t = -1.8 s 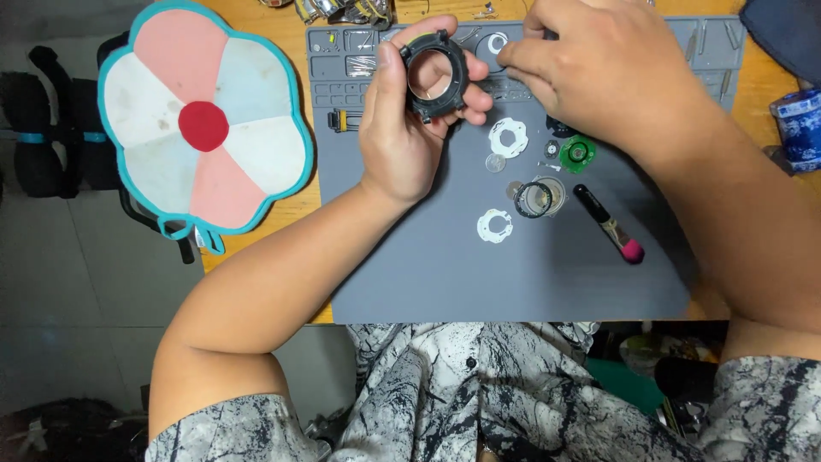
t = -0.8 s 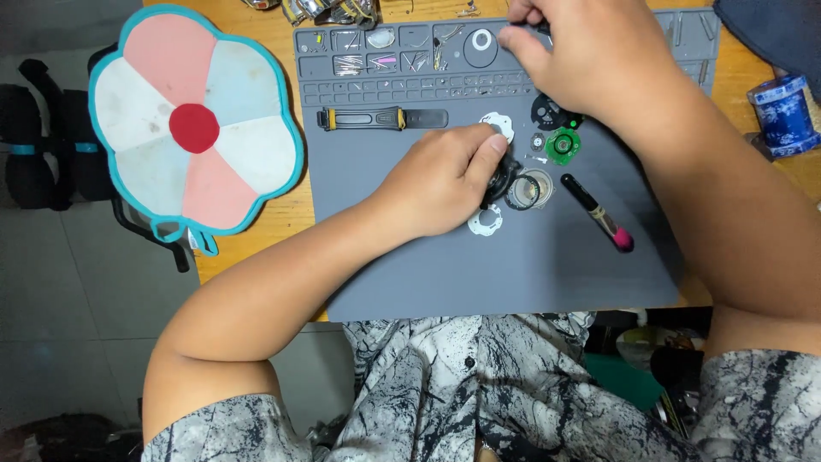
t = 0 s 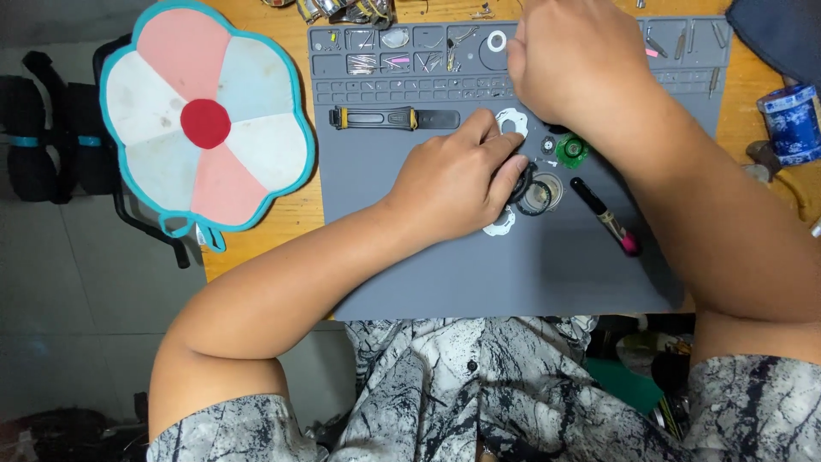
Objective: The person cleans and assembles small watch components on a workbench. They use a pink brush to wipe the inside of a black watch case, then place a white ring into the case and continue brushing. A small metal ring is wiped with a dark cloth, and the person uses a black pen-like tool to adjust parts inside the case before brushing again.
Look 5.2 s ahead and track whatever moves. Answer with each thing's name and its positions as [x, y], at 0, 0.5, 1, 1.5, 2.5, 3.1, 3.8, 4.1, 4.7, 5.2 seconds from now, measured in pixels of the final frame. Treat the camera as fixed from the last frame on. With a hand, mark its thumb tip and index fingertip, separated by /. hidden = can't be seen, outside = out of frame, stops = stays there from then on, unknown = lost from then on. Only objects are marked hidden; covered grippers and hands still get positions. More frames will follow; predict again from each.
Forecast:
thin black gasket ring: hidden hidden [519, 54] [524, 40] [540, 82] hidden hidden hidden hidden [584, 116]
dark blue cloth: [780, 35] [780, 35] [780, 35] [780, 35] hidden [606, 140] [634, 129] [614, 129] stops
left hand: [518, 163]/[517, 141] [521, 158]/[510, 143] [496, 92]/[459, 7] [502, 98]/[507, 53] [518, 97]/[524, 103] [578, 159]/[572, 150] [588, 164]/[594, 121] [586, 152]/[585, 145] [583, 152]/[586, 131] [572, 146]/[577, 111]
right hand: [520, 44]/[535, 55] [527, 54]/[540, 50] [546, 54]/[556, 55] [548, 39]/[555, 38] unknown

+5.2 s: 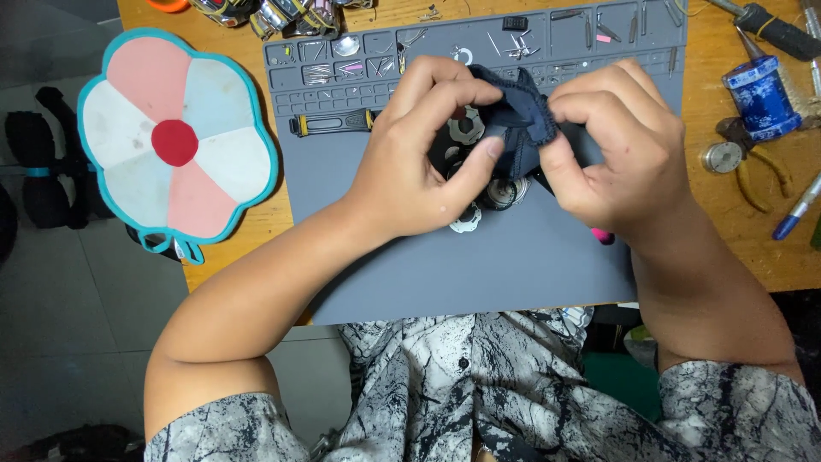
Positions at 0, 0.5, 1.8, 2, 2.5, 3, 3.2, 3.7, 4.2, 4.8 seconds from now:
black watch case: [459, 164] [459, 164] [459, 164] [459, 164] [459, 164] [459, 164] [459, 164] [464, 161] [471, 156] [481, 164]
thin black gasket ring: [509, 105] [515, 118] [513, 122] [510, 130] [478, 72] [479, 108] [501, 142] [546, 212] [544, 196] [513, 186]
dark blue cloth: [521, 118] [522, 109] [516, 115] [515, 121] [524, 101] hidden hidden hidden hidden hidden
pink-tipped brush: [600, 234] [600, 234] [600, 234] [600, 234] [600, 234] [600, 234] [600, 234] [600, 234] [551, 153] [513, 137]
left hand: [495, 136]/[497, 101] [496, 130]/[497, 111] [499, 137]/[494, 119] [493, 134]/[487, 135] [461, 95]/[467, 97] [467, 115]/[467, 124] [471, 146]/[471, 150] [455, 205]/[469, 113] [471, 192]/[463, 127] [491, 198]/[484, 129]
right hand: [550, 117]/[556, 122] [556, 110]/[560, 112] [552, 123]/[552, 122] [547, 129]/[548, 125] [583, 80]/[588, 74] [611, 77]/[628, 33] [522, 147]/[518, 138] [567, 202]/[557, 206] [562, 192]/[559, 197] [526, 168]/[528, 169]

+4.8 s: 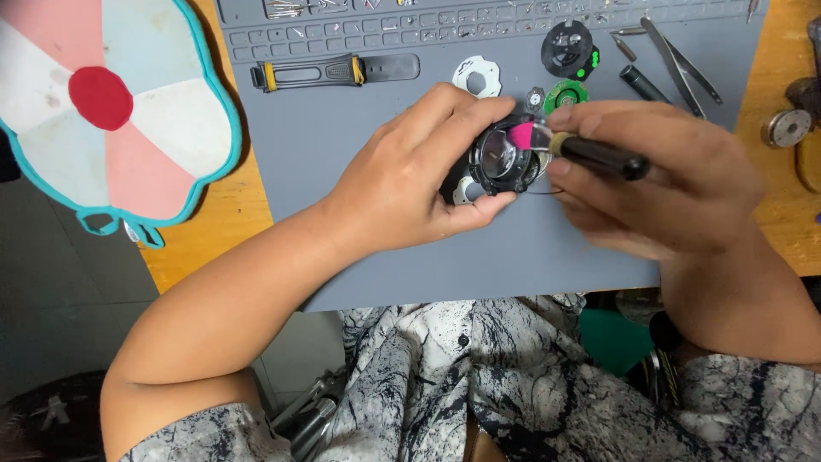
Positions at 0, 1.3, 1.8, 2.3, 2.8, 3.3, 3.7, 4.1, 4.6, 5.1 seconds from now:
black watch case: [503, 155] [512, 157] [496, 122] [508, 143] [507, 145] stops
thin black gasket ring: [544, 187] [660, 129] [579, 141] [512, 157] [505, 153] hidden hidden hidden hidden hidden
pink-tipped brush: [571, 146] [726, 103] [591, 127] stops
left hand: [509, 193]/[508, 108] [506, 208]/[516, 111] [486, 176]/[486, 73] [500, 191]/[508, 109] [500, 190]/[508, 113] [499, 187]/[509, 106] [499, 189]/[506, 101] [497, 192]/[499, 93] [500, 201]/[499, 90] [497, 201]/[501, 93]
right hand: [563, 163]/[566, 168] [710, 113]/[669, 110] [607, 131]/[600, 135] [545, 159]/[532, 158] [537, 159]/[525, 158] [524, 150]/[528, 144] [527, 165]/[530, 131] [548, 150]/[540, 144] [552, 156]/[516, 143] [548, 158]/[518, 137]

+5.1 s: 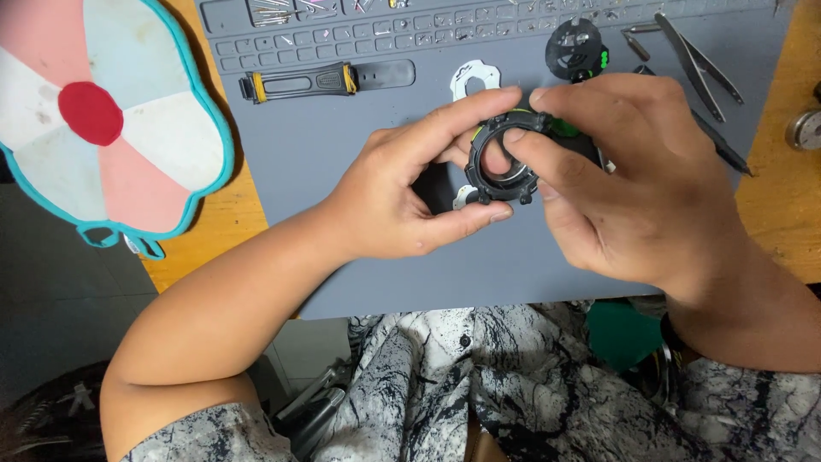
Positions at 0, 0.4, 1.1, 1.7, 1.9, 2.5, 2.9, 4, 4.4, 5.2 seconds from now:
pink-tipped brush: [603, 154] [603, 154] [603, 154] [603, 154] [603, 154] [603, 154] [603, 154] [660, 95] [641, 86] [641, 86]
metal tweezers: [697, 63] [697, 63] [697, 63] [697, 63] [704, 61] [777, 48] [762, 22] [721, 34] stops
black pen-like screwdriver: [721, 144] [721, 144] [721, 144] [721, 144] [721, 144] [721, 144] [721, 144] [721, 144] [713, 101] [650, 189]
left hand: [503, 214]/[507, 101] [499, 209]/[503, 120] [506, 216]/[513, 132] [492, 198]/[504, 93] [489, 199]/[504, 93] [495, 201]/[504, 88] [496, 202]/[504, 92] [496, 208]/[486, 114] [500, 206]/[487, 115] [491, 206]/[504, 121]
right hand: [558, 168]/[525, 146] [587, 159]/[553, 165] [572, 170]/[525, 192] [699, 80]/[725, 62] [692, 77]/[715, 39] [775, 51]/[743, 31] [742, 38]/[763, 43] [694, 84]/[705, 61] [691, 122]/[705, 79] [696, 227]/[696, 199]

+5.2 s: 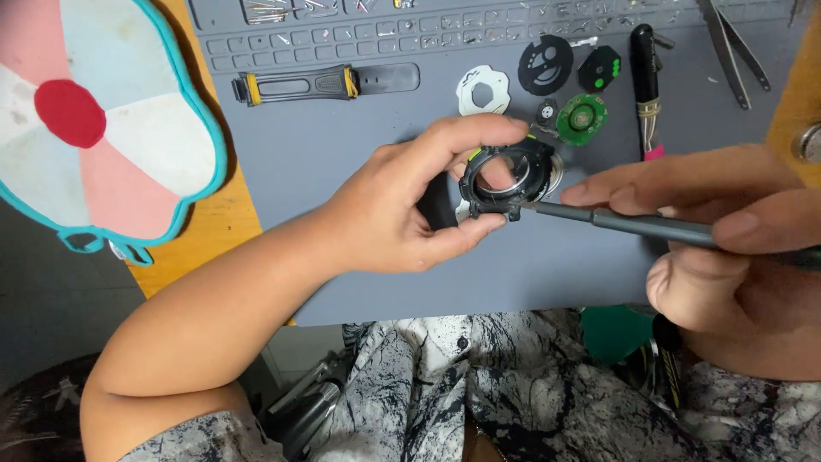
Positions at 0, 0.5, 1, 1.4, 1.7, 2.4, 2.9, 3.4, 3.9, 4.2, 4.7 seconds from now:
black pen-like screwdriver: [667, 228] [653, 212] [648, 209] [652, 208] [650, 206] [682, 200] [656, 229] [648, 243] [654, 247] [651, 252] [658, 242]
left hand: [492, 221]/[508, 137] [489, 223]/[506, 132] [490, 222]/[506, 130] [490, 223]/[505, 128] [488, 221]/[505, 127] [494, 224]/[499, 124] [502, 226]/[493, 123] [504, 225]/[498, 132] [502, 227]/[495, 128] [502, 224]/[497, 132] [499, 225]/[511, 138]
right hand: [703, 252]/[707, 228] [667, 236]/[678, 211] [660, 235]/[664, 211] [688, 228]/[692, 199] [690, 230]/[694, 199] [757, 236]/[720, 215] [677, 263]/[672, 244] [630, 266]/[658, 258] [631, 270]/[658, 260] [625, 256]/[656, 265] [660, 270]/[672, 235]

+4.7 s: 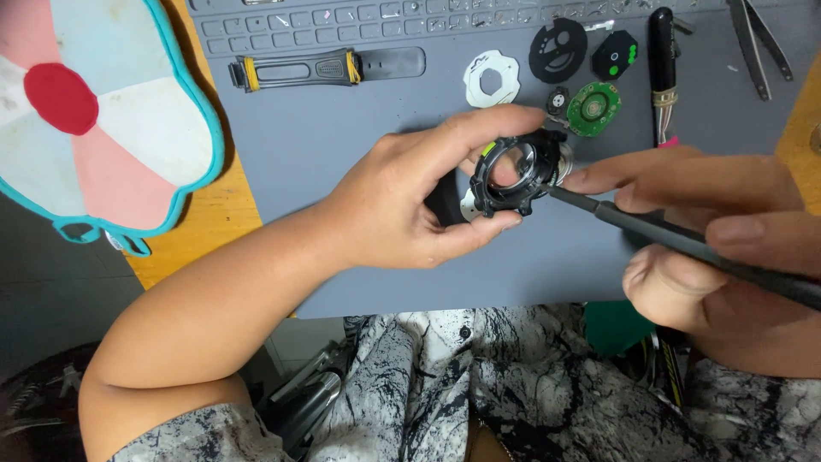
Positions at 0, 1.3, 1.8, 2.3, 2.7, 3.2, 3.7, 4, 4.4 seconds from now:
black pen-like screwdriver: [680, 240] [674, 207] [671, 197] [666, 192] [675, 189] [676, 194] [679, 192] [718, 179] [683, 224]
left hand: [508, 220]/[525, 128] [493, 219]/[538, 134] [492, 219]/[536, 136] [491, 219]/[536, 134] [493, 220]/[537, 135] [494, 218]/[537, 133] [493, 220]/[537, 130] [503, 228]/[528, 108] [503, 226]/[535, 101]
right hand: [678, 269]/[697, 233] [599, 231]/[651, 184] [596, 232]/[658, 179] [587, 226]/[652, 176] [608, 217]/[672, 168] [601, 220]/[670, 173] [611, 217]/[672, 173] [716, 195]/[671, 167] [625, 235]/[672, 219]

